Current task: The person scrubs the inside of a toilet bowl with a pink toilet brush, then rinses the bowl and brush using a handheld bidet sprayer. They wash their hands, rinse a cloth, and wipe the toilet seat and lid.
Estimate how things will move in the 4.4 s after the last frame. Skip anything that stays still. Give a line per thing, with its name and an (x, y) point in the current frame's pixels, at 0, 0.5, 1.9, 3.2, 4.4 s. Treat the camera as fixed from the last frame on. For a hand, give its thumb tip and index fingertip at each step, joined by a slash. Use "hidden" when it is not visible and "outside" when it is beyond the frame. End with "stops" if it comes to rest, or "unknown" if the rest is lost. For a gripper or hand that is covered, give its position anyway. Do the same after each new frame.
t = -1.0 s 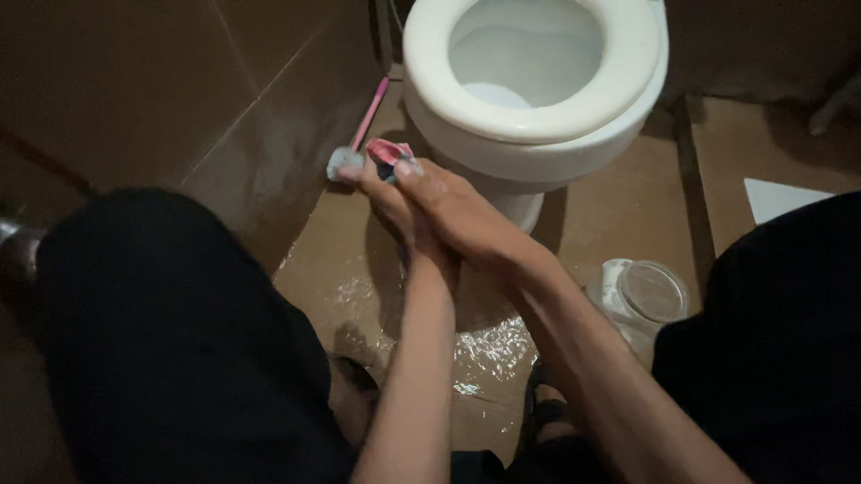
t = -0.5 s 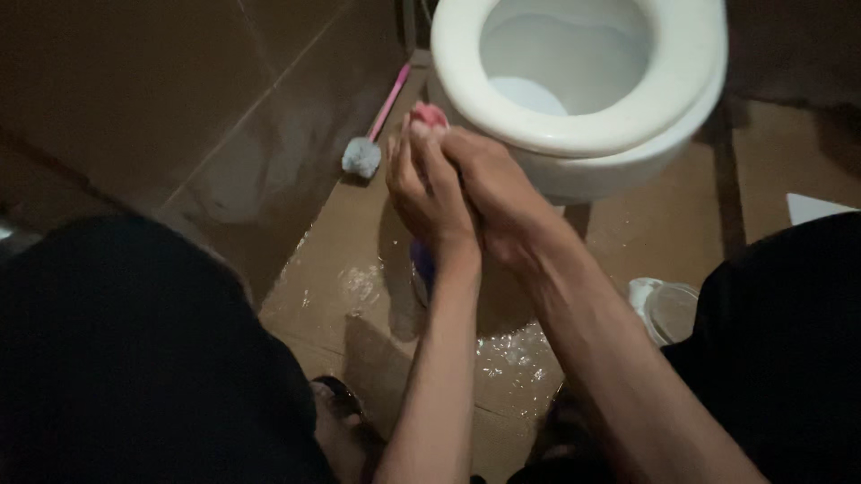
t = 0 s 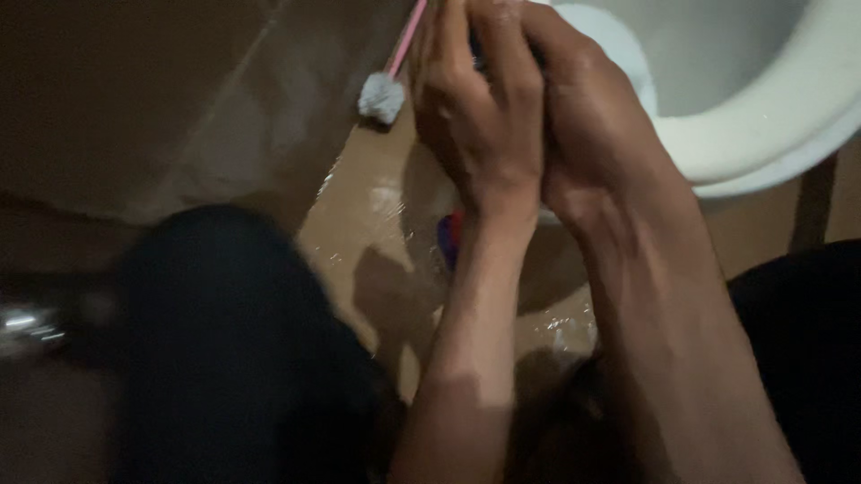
blue and pink cloth: (478, 54) outside hidden hidden hidden
left hand: (497, 7)/outside outside unknown
right hand: (517, 9)/(467, 32) outside unknown

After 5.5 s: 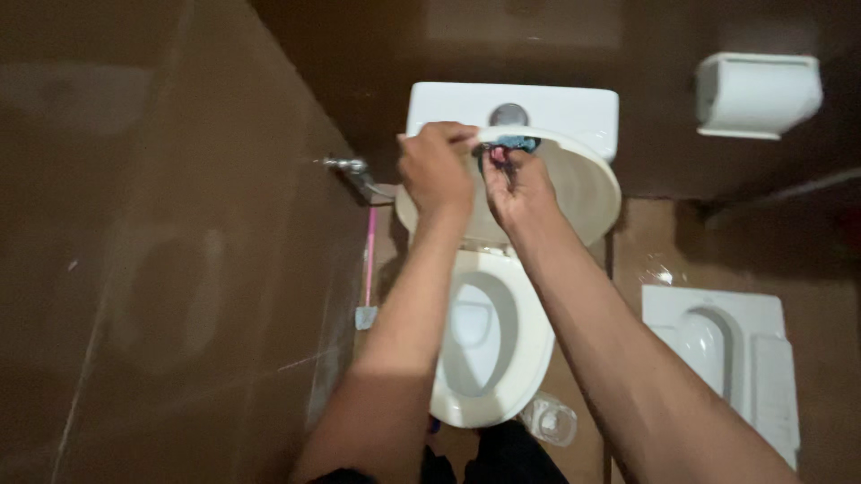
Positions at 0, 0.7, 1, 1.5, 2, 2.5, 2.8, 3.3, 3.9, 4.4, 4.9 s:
blue and pink cloth: (510, 149) (541, 148) (589, 174) (584, 161) (580, 160) (570, 156) (565, 157) (524, 173) (538, 138) (525, 125) (457, 152)
left hand: (454, 138)/(464, 133) (468, 134)/(476, 130) (468, 131)/(474, 129) (462, 119)/(466, 102) (467, 127)/(462, 104) (472, 179)/(458, 183) (481, 178)/(468, 180) (523, 172)/(516, 169) (457, 135)/(445, 118) (424, 151)/(431, 134) (421, 163)/(433, 143)
right hand: (501, 151)/(504, 143) (544, 152)/(546, 150) (596, 170)/(600, 167) (605, 160)/(603, 153) (586, 159)/(582, 152) (586, 158)/(579, 151) (593, 149)/(575, 152) (529, 150)/(515, 164) (552, 136)/(541, 137) (523, 131)/(533, 124) (449, 159)/(456, 150)

